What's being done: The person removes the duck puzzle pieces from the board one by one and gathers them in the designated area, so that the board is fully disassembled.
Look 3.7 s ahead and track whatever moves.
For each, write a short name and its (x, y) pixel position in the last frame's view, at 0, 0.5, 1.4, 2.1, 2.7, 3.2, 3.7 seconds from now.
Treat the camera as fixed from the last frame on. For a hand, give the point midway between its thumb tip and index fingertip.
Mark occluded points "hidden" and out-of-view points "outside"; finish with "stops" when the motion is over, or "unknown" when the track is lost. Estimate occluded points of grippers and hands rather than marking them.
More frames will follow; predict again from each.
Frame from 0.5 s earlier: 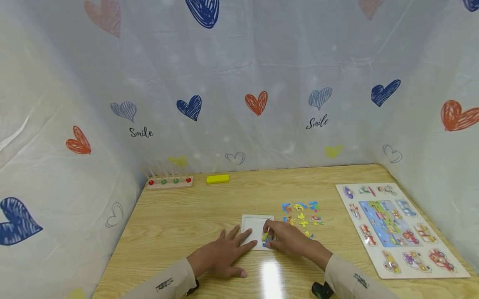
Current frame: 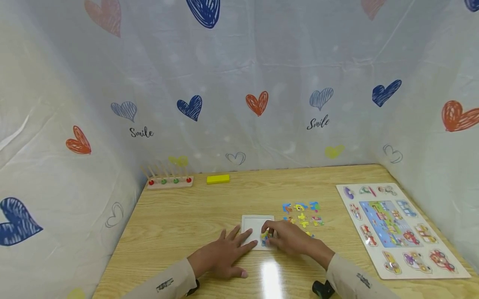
blue and yellow jigsaw piece: (266, 239) (274, 231) (296, 226) (313, 229) (323, 235) stops
right hand: (262, 238) (269, 229) (292, 226) (309, 228) (319, 232) (323, 236) (321, 238)

